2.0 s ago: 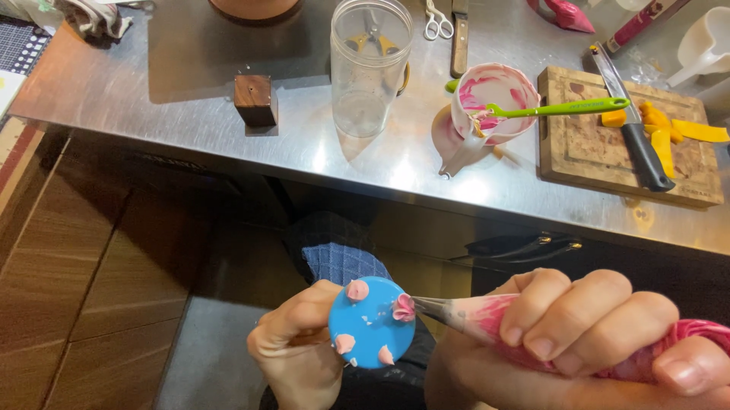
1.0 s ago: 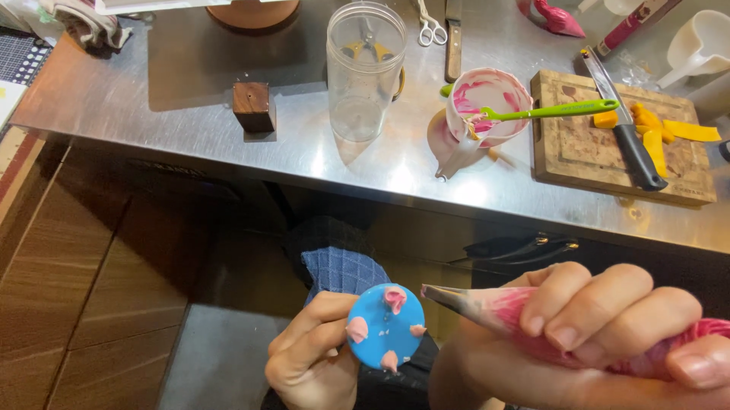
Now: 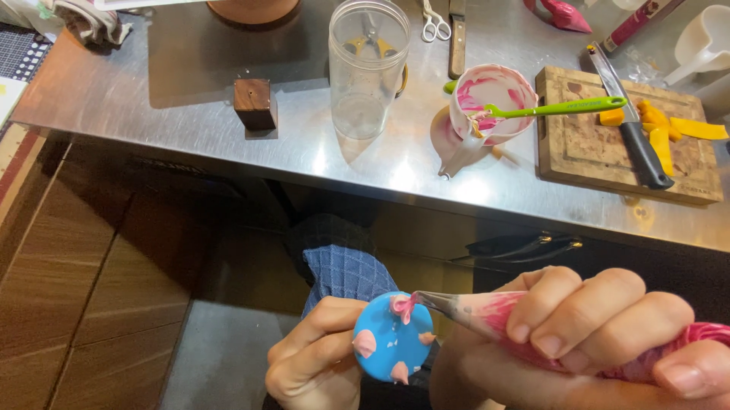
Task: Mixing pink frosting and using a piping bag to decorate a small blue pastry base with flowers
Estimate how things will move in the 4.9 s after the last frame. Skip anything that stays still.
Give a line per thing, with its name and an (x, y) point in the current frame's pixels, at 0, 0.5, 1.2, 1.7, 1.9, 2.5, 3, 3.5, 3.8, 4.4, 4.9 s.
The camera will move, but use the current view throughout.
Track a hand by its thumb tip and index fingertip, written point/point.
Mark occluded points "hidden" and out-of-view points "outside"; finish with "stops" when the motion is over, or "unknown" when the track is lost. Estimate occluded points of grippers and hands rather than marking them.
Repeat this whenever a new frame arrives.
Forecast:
blue round flower nail: (394, 336) (396, 339) (397, 339) (389, 336) (391, 331) (394, 330) (395, 330) (397, 331) (395, 332) (394, 329) (381, 316)
pink frosting piping bag with metal tip: (559, 333) (556, 328) (552, 331) (564, 367) (560, 352) (529, 348) (534, 343) (528, 341) (525, 344) (530, 352) (545, 359)
left hand: (403, 366)/(381, 338) (397, 374)/(383, 349) (393, 352)/(385, 351) (380, 352)/(377, 348) (385, 358)/(384, 334) (390, 347)/(385, 330) (392, 341)/(386, 332) (397, 344)/(388, 334) (397, 343)/(387, 334) (406, 348)/(390, 333) (384, 320)/(370, 328)
right hand: (701, 406)/(655, 372) outside/(649, 362) outside/(644, 370) (715, 392)/outside (718, 392)/(621, 408) (649, 403)/(606, 397) (660, 399)/(619, 393) (679, 408)/(607, 386) (667, 400)/(605, 390) (652, 406)/(609, 405) (688, 376)/(627, 401)

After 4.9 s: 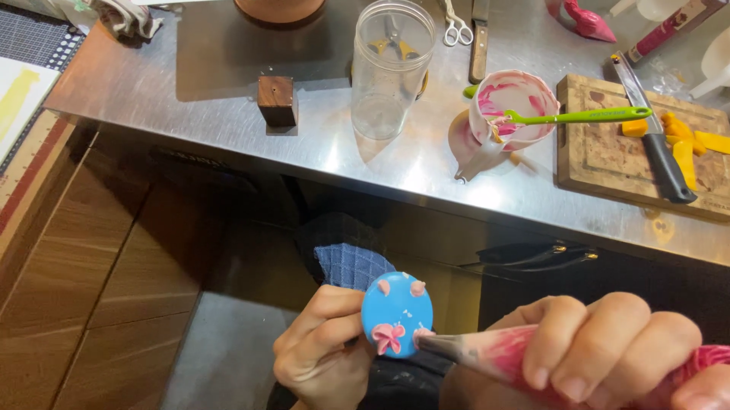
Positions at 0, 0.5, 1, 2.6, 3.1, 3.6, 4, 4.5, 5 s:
blue round flower nail: (397, 314) (394, 309) (392, 309) (379, 302) (379, 275) (385, 248) (421, 208) (390, 202) (387, 278)
pink frosting piping bag with metal tip: (565, 364) (542, 356) (543, 354) (582, 380) (579, 348) (568, 320) (483, 305) (487, 336) (577, 354)
left hand: (400, 319)/(385, 326) (394, 310)/(377, 318) (398, 314)/(376, 320) (381, 308)/(363, 304) (382, 290)/(365, 279) (397, 269)/(384, 267) (418, 228)/(426, 226) (390, 223)/(393, 222) (384, 296)/(372, 282)
right hand: (715, 390)/outside (668, 408)/(622, 406) (671, 409)/(628, 407) outside/(677, 400) (726, 367)/(657, 361) (722, 309)/(645, 326) (603, 332)/(514, 320) outside/(496, 362) (715, 404)/(660, 401)

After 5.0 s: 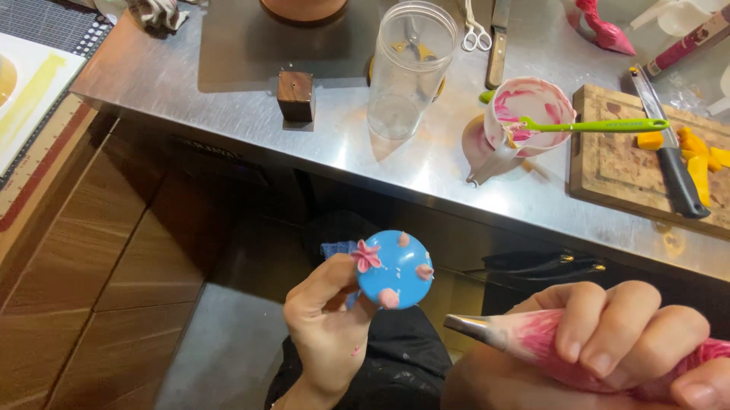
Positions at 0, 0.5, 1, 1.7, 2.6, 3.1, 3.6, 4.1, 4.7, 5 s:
blue round flower nail: (395, 269) (396, 293) (393, 293) (393, 297) (391, 299) (388, 299) (380, 312) (390, 327) stops
pink frosting piping bag with metal tip: (582, 347) (575, 348) (567, 352) (575, 348) (576, 346) (575, 351) (594, 378) (586, 333) stops
left hand: (391, 286)/(380, 272) (387, 297)/(378, 300) (386, 303)/(377, 298) (384, 307)/(374, 303) (391, 308)/(377, 308) (389, 305)/(373, 308) (353, 317)/(358, 317) (362, 325)/(362, 339) (360, 328)/(360, 340) (365, 326)/(368, 337)
right hand: (717, 398)/(662, 394) outside outside/(648, 409) outside/(660, 408) outside/(653, 404) outside outside outside/(674, 381) outside/(676, 393) outside/(680, 383)

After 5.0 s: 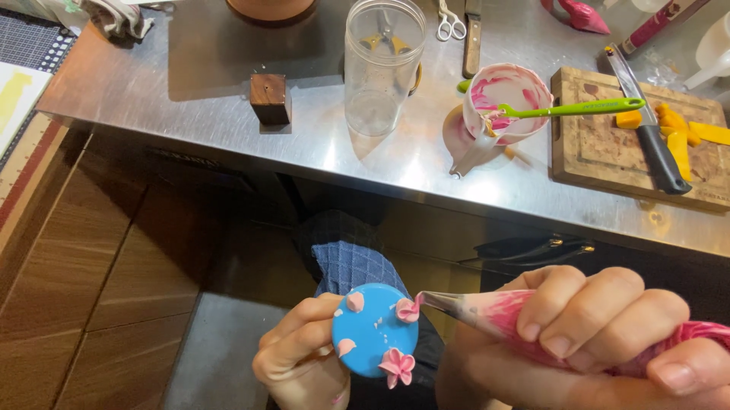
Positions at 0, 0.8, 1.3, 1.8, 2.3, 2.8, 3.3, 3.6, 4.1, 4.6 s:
blue round flower nail: (375, 329) (377, 331) (376, 332) (376, 335) (389, 340) (389, 340) (390, 343) (391, 343) (389, 339) (384, 311)
pink frosting piping bag with metal tip: (561, 327) (554, 330) (555, 333) (580, 358) (544, 338) (543, 338) (538, 331) (536, 329) (539, 335) (592, 355)
left hand: (351, 331)/(355, 342) (349, 335)/(358, 343) (348, 338)/(356, 346) (359, 338)/(360, 337) (374, 338)/(375, 346) (374, 339)/(375, 342) (376, 353)/(377, 350) (372, 350)/(379, 348) (374, 359)/(377, 349) (376, 322)/(369, 312)
right hand: (707, 402)/(653, 374) (720, 409)/(639, 375) outside/(639, 386) (704, 395)/outside (637, 404)/(624, 388) (658, 390)/(625, 386) (700, 409)/(609, 376) (696, 404)/(603, 373) (676, 389)/(615, 382) (724, 379)/(672, 405)

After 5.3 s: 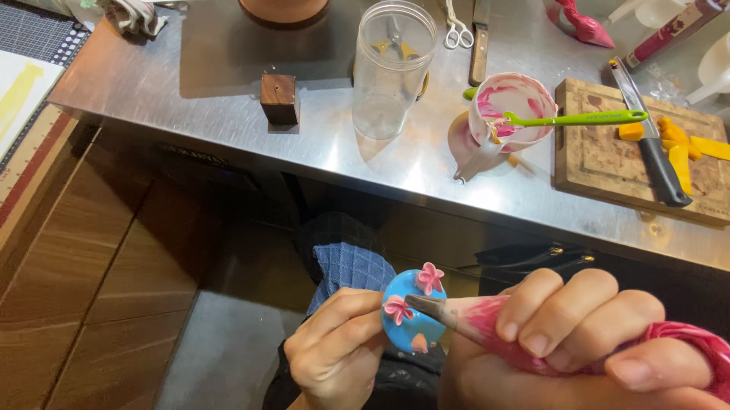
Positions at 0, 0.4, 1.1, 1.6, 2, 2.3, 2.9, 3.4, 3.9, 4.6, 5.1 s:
blue round flower nail: (414, 311) (409, 309) (409, 312) (407, 312) (405, 312) (400, 311) (393, 305) (390, 306) (389, 305) (383, 304) (379, 299)
pink frosting piping bag with metal tip: (542, 330) (529, 329) (528, 323) (526, 326) (529, 333) (557, 370) (536, 356) (538, 356) (530, 346) (535, 358) (571, 353)
left hand: (406, 317)/(401, 316) (403, 315)/(395, 316) (402, 315)/(394, 318) (401, 313)/(394, 317) (406, 314)/(396, 318) (411, 328)/(393, 316) (391, 309)/(379, 314) (390, 309)/(375, 315) (390, 308)/(374, 314) (388, 311)/(369, 319) (374, 307)/(360, 310)
right hand: outside/(614, 369) outside/(595, 368) (676, 409)/(594, 361) (673, 408)/(586, 366) (656, 393)/(598, 380) (640, 369)/(621, 407) (684, 382)/(575, 403) (688, 386)/(580, 399) (649, 397)/(595, 400) (672, 382)/(568, 407) (711, 364)/(661, 388)

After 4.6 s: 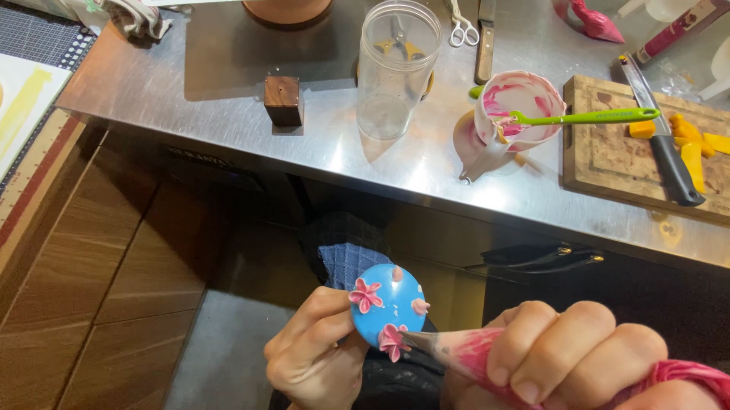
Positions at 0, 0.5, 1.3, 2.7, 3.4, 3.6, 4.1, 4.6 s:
blue round flower nail: (388, 306) (383, 301) (379, 298) (381, 302) (354, 242) (399, 204) (406, 216) (384, 284)
pink frosting piping bag with metal tip: (542, 364) (579, 359) (517, 342) (538, 346) (562, 318) (486, 313) (486, 294) (575, 350)
left hand: (393, 314)/(373, 322) (378, 309)/(365, 312) (369, 300)/(366, 306) (371, 302)/(369, 316) (359, 273)/(341, 238) (398, 223)/(383, 218) (408, 233)/(398, 225) (385, 299)/(372, 299)
right hand: (685, 392)/outside (727, 373)/(673, 397) outside/(585, 360) outside/(591, 379) (692, 383)/(621, 342) (578, 397)/(492, 329) (612, 343)/(524, 313) (717, 378)/(645, 402)

